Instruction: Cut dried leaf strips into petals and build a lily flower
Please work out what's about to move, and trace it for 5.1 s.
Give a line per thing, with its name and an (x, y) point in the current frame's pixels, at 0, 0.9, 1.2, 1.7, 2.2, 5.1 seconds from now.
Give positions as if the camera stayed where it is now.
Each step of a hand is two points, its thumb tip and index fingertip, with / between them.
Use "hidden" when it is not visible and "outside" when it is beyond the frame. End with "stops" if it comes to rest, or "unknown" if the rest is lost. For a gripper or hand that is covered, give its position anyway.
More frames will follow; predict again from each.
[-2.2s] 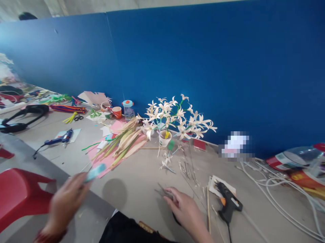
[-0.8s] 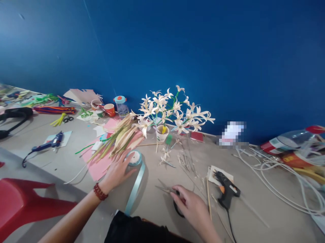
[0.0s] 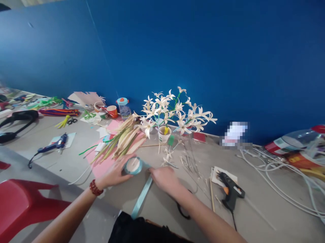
light blue ribbon spool: (133, 165) (137, 160) stops
pale dried leaf strip: hidden hidden (169, 187) (182, 182) (187, 182) (188, 176)
left hand: (132, 174)/(136, 156) (128, 166)/(141, 157) (147, 171)/(152, 169) (174, 176)/(173, 181) (181, 183)/(179, 186) unknown
right hand: (154, 174)/(153, 174) (149, 186)/(146, 183) (173, 173)/(164, 178) (191, 181)/(183, 182) (185, 182)/(183, 184) (187, 178)/(188, 178)

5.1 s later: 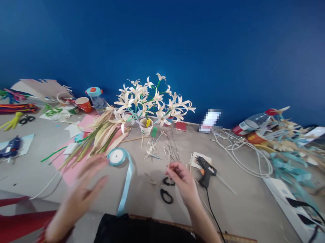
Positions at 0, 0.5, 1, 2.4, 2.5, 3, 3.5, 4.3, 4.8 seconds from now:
large black-handled scissors: (163, 187) (163, 187) (163, 187) (179, 182) (181, 177) (180, 174) (181, 174) (170, 181) (173, 183)
pale dried leaf strip: (169, 166) (153, 171) (156, 171) (163, 174) (165, 177) (167, 177) (163, 167) (166, 165) (168, 165)
right hand: (168, 168)/(169, 168) (164, 178)/(163, 174) (176, 169)/(174, 176) (172, 191)/(169, 183) (168, 183)/(170, 176) (166, 179)/(170, 176) (170, 179)/(173, 177) (168, 189)/(168, 190) (170, 190)/(173, 193)

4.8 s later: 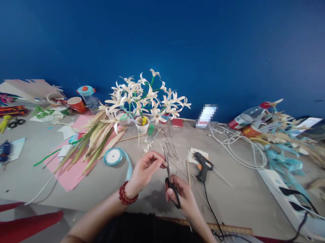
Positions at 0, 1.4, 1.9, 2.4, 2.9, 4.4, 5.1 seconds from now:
large black-handled scissors: (170, 181) (185, 166) (188, 170) (169, 182) (169, 179) (173, 180) (173, 180)
pale dried leaf strip: (165, 163) (170, 172) (169, 171) (167, 163) (166, 167) stops
left hand: (162, 159)/(163, 164) (169, 174)/(167, 179) (169, 175)/(165, 178) (164, 168)/(162, 173) (165, 169)/(163, 172) (167, 169)/(163, 172) (170, 169)/(164, 172)
right hand: (167, 188)/(171, 191) (170, 170)/(175, 166) (173, 169)/(177, 166) (165, 190)/(166, 190) (165, 186)/(166, 187) (168, 187)/(172, 191) (167, 187)/(173, 190)

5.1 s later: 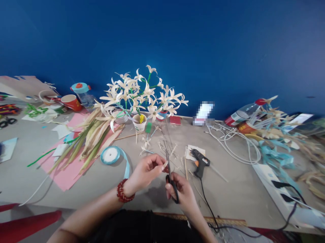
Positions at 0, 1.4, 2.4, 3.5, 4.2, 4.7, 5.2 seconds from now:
large black-handled scissors: (170, 177) (183, 169) (169, 180) (170, 181) (185, 168) (180, 169) (185, 169)
pale dried leaf strip: (165, 165) (166, 170) (165, 166) (164, 165) (169, 172) (167, 172) (164, 171)
left hand: (167, 166)/(161, 169) (165, 162)/(163, 167) (162, 164)/(162, 167) (164, 165)/(161, 168) (166, 172)/(166, 176) (163, 173)/(165, 174) (161, 164)/(161, 166)
right hand: (165, 184)/(170, 187) (170, 171)/(172, 170) (163, 188)/(170, 190) (164, 187)/(175, 191) (170, 174)/(174, 170) (169, 174)/(172, 169) (170, 172)/(176, 168)

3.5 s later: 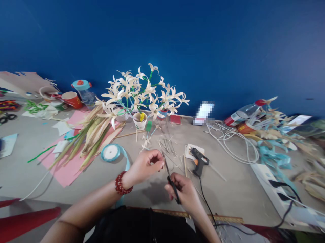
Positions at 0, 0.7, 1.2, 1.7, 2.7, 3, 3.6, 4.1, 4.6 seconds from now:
large black-handled scissors: (170, 178) (185, 166) (180, 167) (185, 167) (186, 167) (183, 167) (170, 179) stops
pale dried leaf strip: (164, 163) (168, 170) (166, 170) (164, 168) (165, 166) (166, 169) (164, 164) stops
left hand: (164, 162)/(161, 166) (166, 170)/(166, 173) (163, 170)/(165, 171) (161, 162)/(161, 164) (159, 158)/(161, 163) (164, 164)/(162, 167) stops
right hand: (163, 183)/(175, 188) (170, 171)/(174, 168) (169, 171)/(172, 167) (170, 170)/(176, 166) (169, 168)/(175, 166) (168, 168)/(172, 167) (165, 188)/(172, 189) stops

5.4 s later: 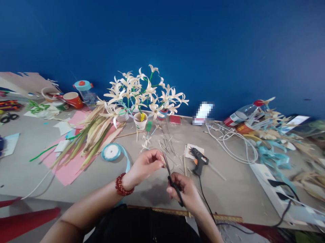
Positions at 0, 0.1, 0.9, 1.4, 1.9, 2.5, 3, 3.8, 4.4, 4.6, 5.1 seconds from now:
large black-handled scissors: (170, 178) (171, 178) (171, 177) (172, 178) (172, 178) (178, 172) (168, 175) (168, 172) (174, 173) (168, 170) (168, 172)
pale dried leaf strip: (164, 164) (163, 164) (164, 165) (164, 165) (164, 165) (163, 165) (161, 172) (163, 168) stops
right hand: (164, 189)/(174, 188) (163, 187)/(174, 188) (166, 182)/(178, 188) (167, 183)/(179, 189) (168, 183)/(181, 188) (172, 177)/(182, 185) (169, 183)/(172, 179) (169, 181)/(170, 176) (175, 187)/(176, 188) (170, 182)/(170, 183) (186, 182)/(185, 185)

